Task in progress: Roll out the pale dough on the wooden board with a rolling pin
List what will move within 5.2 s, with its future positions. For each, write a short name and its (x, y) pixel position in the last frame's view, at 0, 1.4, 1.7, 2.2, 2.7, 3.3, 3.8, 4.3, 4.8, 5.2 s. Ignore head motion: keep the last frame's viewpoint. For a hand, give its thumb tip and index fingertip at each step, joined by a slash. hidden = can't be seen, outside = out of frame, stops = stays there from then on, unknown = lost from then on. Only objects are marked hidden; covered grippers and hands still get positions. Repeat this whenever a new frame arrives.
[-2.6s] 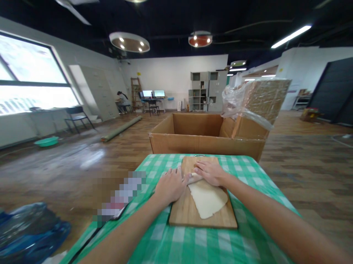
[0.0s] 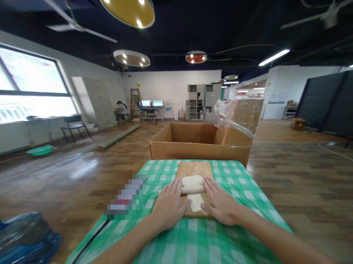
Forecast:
wooden rolling pin: (192, 190) (192, 189) (191, 194) (185, 200) (186, 202) (192, 201) (190, 189) (191, 179) (193, 186) (191, 185)
left hand: (189, 201)/(183, 183) (189, 197)/(184, 181) (182, 204)/(184, 194) (196, 184)/(193, 175) (195, 183)/(191, 178) (183, 183)/(175, 193) (187, 181)/(186, 179) (187, 171)/(188, 168) (187, 180)/(186, 175) (186, 181)/(187, 175)
right hand: (201, 207)/(202, 182) (200, 201)/(203, 182) (205, 214)/(204, 193) (199, 207)/(201, 208) (202, 212)/(204, 210) (211, 206)/(211, 207) (203, 190)/(202, 191) (200, 176)/(198, 175) (198, 184)/(199, 175) (196, 181)/(199, 174)

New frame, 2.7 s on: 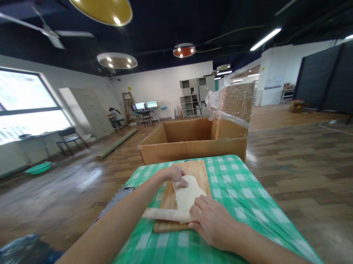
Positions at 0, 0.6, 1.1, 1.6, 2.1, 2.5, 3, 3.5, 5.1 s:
wooden rolling pin: (172, 215) (179, 213) (179, 197) (183, 183) (183, 191) (181, 190) (182, 186) stops
pale dough sheet: (189, 195) (182, 199) (182, 204) stops
left hand: (186, 187)/(181, 182) (171, 191)/(163, 202) (174, 188)/(175, 185) (177, 174)/(180, 170) (176, 186)/(176, 179) (176, 187)/(177, 179) (177, 183)/(179, 178) (176, 182)/(180, 178) (173, 180)/(178, 174)
right hand: (191, 225)/(195, 221) (200, 217)/(202, 218) (192, 197)/(192, 198) (192, 178)/(191, 178) (187, 190)/(191, 177) (186, 186)/(190, 177) (188, 181)/(189, 177) (187, 179)/(188, 175) (183, 176)/(189, 169)

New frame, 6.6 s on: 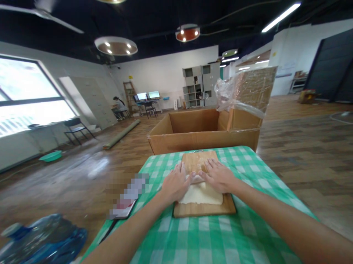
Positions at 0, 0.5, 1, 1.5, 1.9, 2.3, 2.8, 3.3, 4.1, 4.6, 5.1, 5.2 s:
wooden rolling pin: (195, 180) (192, 176) (195, 176) (198, 186) (188, 180) (190, 181) (186, 176) (189, 173) (211, 149) (209, 152) stops
right hand: (200, 174)/(204, 165) (196, 166)/(200, 158) unknown

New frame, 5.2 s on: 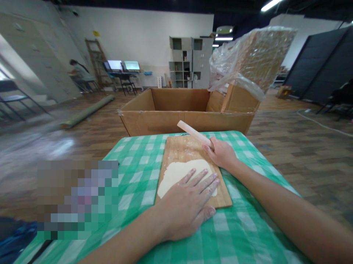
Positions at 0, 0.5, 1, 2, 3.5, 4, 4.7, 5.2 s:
wooden rolling pin: (200, 137) (198, 137) (199, 139) (197, 140) (196, 145) (197, 140) (198, 133) (194, 152)
pale dough sheet: (188, 178) (188, 178) (189, 180) (188, 175) (188, 178) (188, 175) (195, 180) (195, 186)
left hand: (217, 212)/(222, 185) (201, 191)/(206, 174) (178, 164)/(176, 163) (183, 164)/(179, 170) (179, 161)/(179, 164) (181, 165)/(178, 165) (178, 174)/(176, 160) (178, 167)/(170, 156)
right hand: (204, 146)/(210, 147) (205, 146)/(210, 147) (205, 146)/(210, 147) (205, 148)/(210, 150) (202, 169)/(211, 167) (198, 161)/(210, 162) (197, 151)/(205, 156) (198, 174)/(208, 168)

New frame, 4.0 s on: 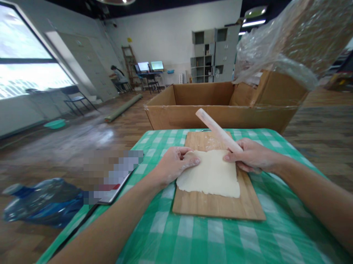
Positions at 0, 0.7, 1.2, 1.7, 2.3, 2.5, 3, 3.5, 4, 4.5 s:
wooden rolling pin: (222, 135) (224, 128) (217, 149) (217, 147) (217, 150) (220, 146) (217, 145) (215, 143) (221, 142) (226, 126)
pale dough sheet: (209, 173) (218, 180) (217, 186) (214, 189) (215, 190) (216, 190) (215, 191) (216, 192) (216, 189) (213, 183)
left hand: (203, 161)/(199, 161) (199, 171)/(197, 156) (199, 163)/(190, 150) (200, 162)/(191, 157) (203, 183)/(191, 166) (202, 181)/(191, 165) (200, 179)/(190, 154) (202, 173)/(197, 142) (199, 161)/(198, 163) (197, 163)/(196, 152)
right hand: (222, 159)/(236, 162) (222, 147)/(230, 155) (222, 173)/(234, 168) (216, 164)/(229, 171) (210, 157)/(215, 168) (210, 156)/(212, 162) (208, 158)/(207, 154) (206, 164)/(206, 155) (214, 157)/(225, 162) (223, 140)/(232, 152)

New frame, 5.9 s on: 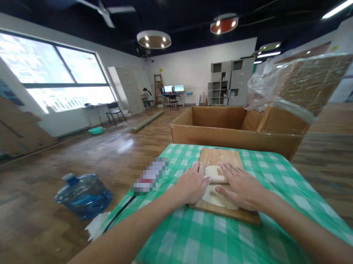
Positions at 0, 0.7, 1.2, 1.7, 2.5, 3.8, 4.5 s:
wooden rolling pin: (217, 180) (212, 170) (214, 185) (212, 169) (214, 180) (213, 168) (213, 182)
left hand: (209, 179)/(207, 169) (206, 164)/(209, 162) (209, 188)/(204, 172) (205, 164)/(207, 158) (206, 175)/(203, 165) (206, 161)/(208, 155) (211, 182)/(204, 170)
right hand: (217, 188)/(218, 166) (215, 166)/(217, 157) (217, 204)/(221, 176) (214, 164)/(217, 157) (217, 182)/(222, 168) (218, 163)/(214, 160) (216, 188)/(219, 169)

